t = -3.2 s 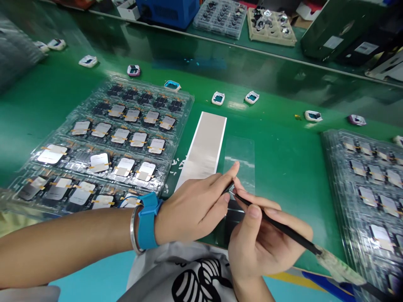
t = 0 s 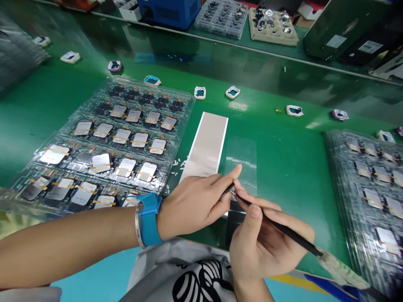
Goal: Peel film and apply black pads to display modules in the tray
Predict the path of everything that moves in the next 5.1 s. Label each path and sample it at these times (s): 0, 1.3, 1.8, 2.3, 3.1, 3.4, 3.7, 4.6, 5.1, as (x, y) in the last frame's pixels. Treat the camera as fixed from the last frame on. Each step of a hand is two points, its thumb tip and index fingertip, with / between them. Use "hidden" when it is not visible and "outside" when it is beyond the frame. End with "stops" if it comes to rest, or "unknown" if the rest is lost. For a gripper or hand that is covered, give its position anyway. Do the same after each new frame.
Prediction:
black tweezers with taped end: (297, 238) hidden (312, 232) (301, 217) (301, 218) (335, 243) (334, 266) (310, 252) (308, 251)
square display module: (227, 190) (80, 159) stops
square display module: (55, 154) (54, 156) (70, 143) (235, 221) (234, 215) (236, 208) (234, 202) (235, 194) (235, 193)
left hand: (229, 192)/(242, 168) (65, 146)/(51, 141) (98, 146)/(88, 143) (239, 223)/(235, 227) (238, 218)/(239, 220) (240, 210)/(243, 211) (239, 207)/(256, 194) (234, 203)/(251, 177) (234, 200)/(249, 176)

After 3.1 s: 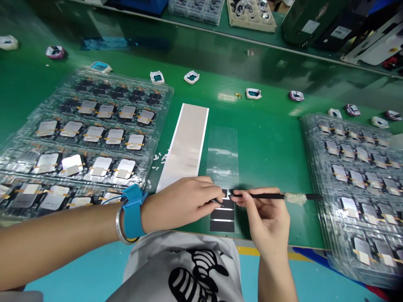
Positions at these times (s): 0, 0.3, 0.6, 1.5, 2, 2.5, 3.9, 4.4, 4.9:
black tweezers with taped end: (276, 196) (299, 213) (291, 231) (273, 223) (272, 222) (269, 224) hidden hidden (250, 207)
square display module: (47, 162) (47, 162) (47, 162) (47, 162) (47, 162) (47, 162) (47, 162) (46, 162) (116, 164)
square display module: (216, 201) (216, 194) (212, 189) (212, 180) (212, 180) (212, 181) (7, 155) (13, 157) (18, 159)
left hand: (220, 204)/(221, 205) (220, 196)/(224, 197) (218, 192)/(234, 179) (211, 189)/(228, 163) (212, 186)/(227, 162) (210, 187)/(227, 162) (9, 149)/(14, 156) (51, 171)/(51, 157) (112, 168)/(101, 171)
right hand: (244, 195)/(252, 193) (265, 198)/(276, 202) (243, 204)/(261, 209) (231, 196)/(250, 202) (230, 194)/(248, 200) (224, 197)/(237, 202) unknown

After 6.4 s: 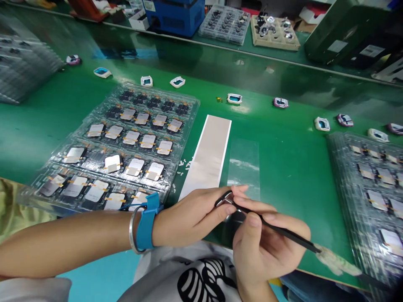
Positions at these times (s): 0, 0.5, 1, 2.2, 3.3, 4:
black tweezers with taped end: (295, 237) (294, 236) (289, 232) (288, 238) (284, 239) (284, 235)
left hand: (235, 207)/(252, 189) (235, 206)/(253, 187) (226, 197)/(241, 177) (226, 198)/(238, 179) (223, 199)/(235, 178) (222, 199)/(235, 175)
right hand: (249, 212)/(271, 219) (249, 211)/(270, 218) (245, 208)/(264, 215) (245, 211)/(265, 216) (238, 211)/(254, 216) (239, 210)/(257, 216)

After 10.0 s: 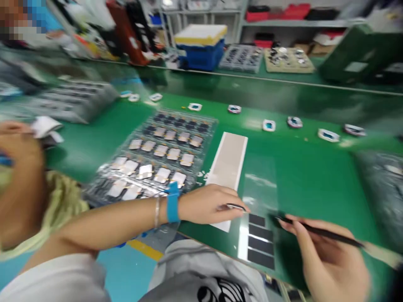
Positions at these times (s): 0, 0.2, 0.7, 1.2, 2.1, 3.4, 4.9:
black tweezers with taped end: hidden (334, 239) (327, 234) (352, 245) (303, 244) (296, 245) hidden
square display module: (234, 206) (242, 222) (245, 233) (246, 220) (237, 195) (236, 195) (108, 189)
left hand: (244, 216)/(251, 215) (242, 225)/(253, 228) (239, 232)/(252, 235) (248, 224)/(257, 224) (239, 205)/(255, 183) (240, 204)/(253, 183) (120, 190)/(126, 186)

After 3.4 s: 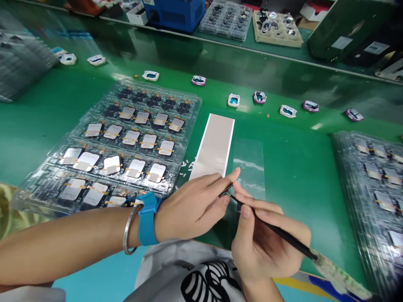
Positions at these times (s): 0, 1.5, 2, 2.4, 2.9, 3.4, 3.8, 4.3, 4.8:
black tweezers with taped end: (293, 242) hidden hidden hidden (311, 219) (309, 219) (325, 229) (309, 222) (309, 219)
square display module: (225, 190) (46, 196) (23, 201) outside hidden hidden hidden hidden hidden
square display module: (72, 189) (72, 189) (162, 206) (231, 220) (234, 230) (235, 229) (233, 213) (239, 225) (239, 225)
left hand: (228, 196)/(241, 170) (71, 194)/(81, 186) (104, 193)/(116, 185) (233, 228)/(222, 221) (235, 234)/(232, 229) (234, 232)/(240, 226) (239, 217)/(231, 221) (237, 230)/(242, 223) (237, 228)/(239, 222)

